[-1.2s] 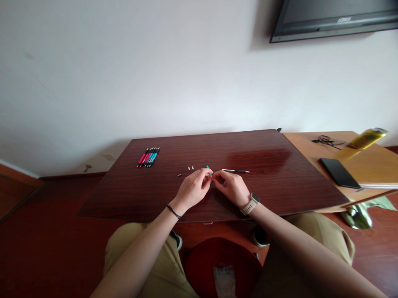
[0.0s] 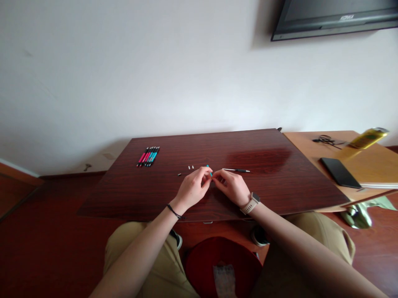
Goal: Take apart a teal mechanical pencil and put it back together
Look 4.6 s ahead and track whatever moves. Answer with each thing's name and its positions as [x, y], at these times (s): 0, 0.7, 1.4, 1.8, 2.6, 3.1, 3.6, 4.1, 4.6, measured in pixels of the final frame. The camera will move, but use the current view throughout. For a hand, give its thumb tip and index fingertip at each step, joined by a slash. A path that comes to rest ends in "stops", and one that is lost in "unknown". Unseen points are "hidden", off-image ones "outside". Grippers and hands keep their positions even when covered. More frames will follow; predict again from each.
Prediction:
left hand: [210, 179]/[213, 175] [207, 178]/[210, 172] [178, 174]/[178, 173] [178, 171]/[178, 173] [182, 169]/[185, 171] [183, 170]/[185, 170] [183, 169]/[186, 169] [184, 169]/[188, 169] [183, 176]/[183, 174]
right hand: [214, 180]/[213, 180] [216, 182]/[215, 182] [222, 175]/[221, 175] [221, 176]/[220, 177] [220, 177]/[219, 177] [223, 173]/[222, 173] [242, 162]/[241, 161] [244, 164]/[243, 163] [244, 165]/[243, 164]

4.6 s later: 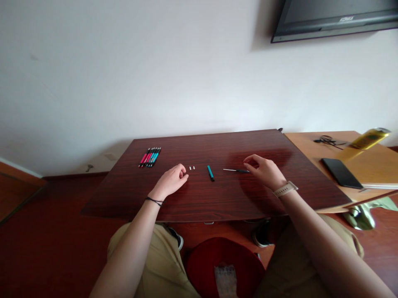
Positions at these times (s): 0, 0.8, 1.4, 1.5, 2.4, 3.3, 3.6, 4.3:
thin white lead tube: [233, 170] [233, 170] [233, 169] [233, 169] [233, 169] [217, 174] [217, 174] [211, 167]
black pencil grip tube: [242, 171] [241, 171] [241, 170] [241, 170] [242, 170] [226, 173] [226, 173] [241, 166]
left hand: [186, 176]/[186, 174] [178, 177]/[183, 174] [185, 169]/[190, 167] [186, 169]/[190, 167] [184, 170]/[189, 166] [207, 175]/[208, 175] [207, 174]/[208, 176] [197, 169]/[199, 172]
right hand: [246, 165]/[245, 163] [246, 171]/[244, 168] [245, 173]/[243, 169] [245, 173]/[244, 169] [247, 171]/[245, 171] [230, 173]/[228, 174] [230, 173]/[228, 173] [246, 167]/[244, 166]

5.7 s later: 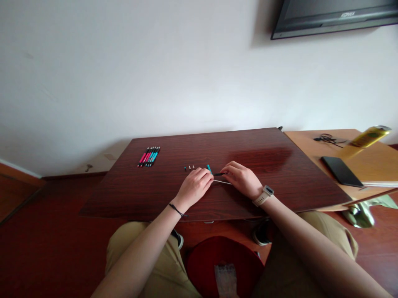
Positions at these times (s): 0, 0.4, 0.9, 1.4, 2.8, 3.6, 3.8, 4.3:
thin white lead tube: [221, 182] [209, 167] [214, 172] [226, 161] [225, 162] [224, 163] [218, 169] [218, 164]
black pencil grip tube: [219, 174] [222, 169] [216, 177] [225, 165] [224, 167] [223, 168] [217, 174] hidden
left hand: [212, 180]/[213, 181] [197, 169]/[198, 172] [205, 172]/[206, 174] [212, 184]/[216, 178] [204, 176]/[204, 171] [203, 173]/[203, 168] [210, 178]/[209, 177] [205, 172]/[202, 177]
right hand: [225, 175]/[221, 175] [228, 171]/[224, 170] [221, 178]/[217, 178] [232, 168]/[227, 165] [231, 168]/[227, 166] [230, 170]/[226, 168] [224, 175]/[219, 173] [224, 174]/[218, 169]

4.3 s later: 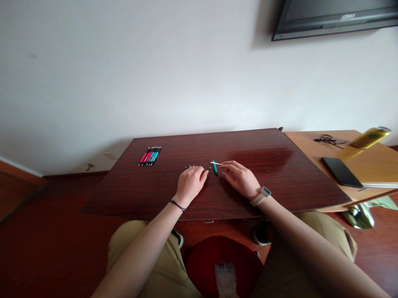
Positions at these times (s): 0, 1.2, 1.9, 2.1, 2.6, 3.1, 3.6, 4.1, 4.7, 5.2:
thin white lead tube: [220, 164] [221, 166] [220, 167] [220, 167] [218, 168] [216, 169] [220, 165] [220, 165] [220, 165] [225, 172]
left hand: [207, 172]/[203, 177] [213, 176]/[210, 176] [210, 173]/[209, 177] [210, 172]/[209, 179] [210, 170]/[206, 180] [209, 170]/[205, 180] [213, 173]/[211, 172] [214, 175]/[213, 172] [205, 166]/[202, 181] [208, 169]/[209, 173]
right hand: [225, 174]/[219, 168] [225, 173]/[221, 172] [224, 174]/[221, 174] [223, 174]/[220, 175] [222, 174]/[219, 175] [222, 175]/[218, 175] [224, 172]/[221, 171] [224, 172]/[220, 172] [225, 172]/[221, 172] [229, 173]/[227, 174]

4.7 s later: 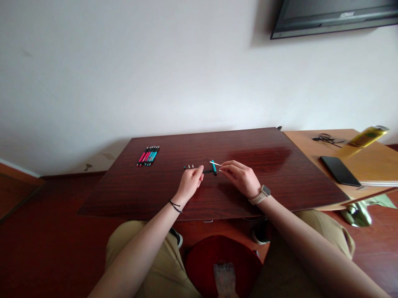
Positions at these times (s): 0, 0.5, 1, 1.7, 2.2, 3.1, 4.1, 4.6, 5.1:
thin white lead tube: [218, 165] [223, 171] [224, 168] stops
left hand: [203, 166]/[201, 181] [206, 168]/[207, 173] [204, 168]/[204, 175] [207, 168]/[204, 170] [209, 171]/[203, 172] [185, 164]/[183, 166] [180, 170]/[179, 169] [197, 188]/[202, 181] [211, 200]/[215, 186]
right hand: [223, 172]/[219, 171] [228, 173]/[226, 174] [227, 169]/[226, 171] [232, 163]/[231, 163] [230, 165]/[229, 165] [224, 174]/[223, 178] [233, 169]/[232, 171] [224, 195]/[214, 179] unknown

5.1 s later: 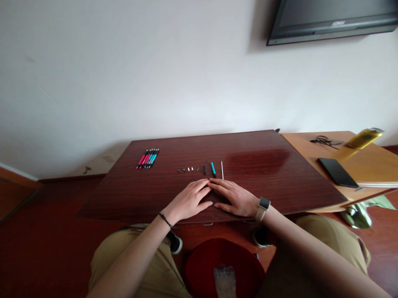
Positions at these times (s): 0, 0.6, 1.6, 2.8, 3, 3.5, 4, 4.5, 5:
left hand: [211, 203]/[215, 188] [211, 203]/[215, 189] [211, 202]/[215, 189] [211, 202]/[215, 189] [211, 202]/[215, 189] [211, 203]/[215, 189] [211, 200]/[215, 189] [190, 173]/[193, 167] [195, 171]/[200, 167]

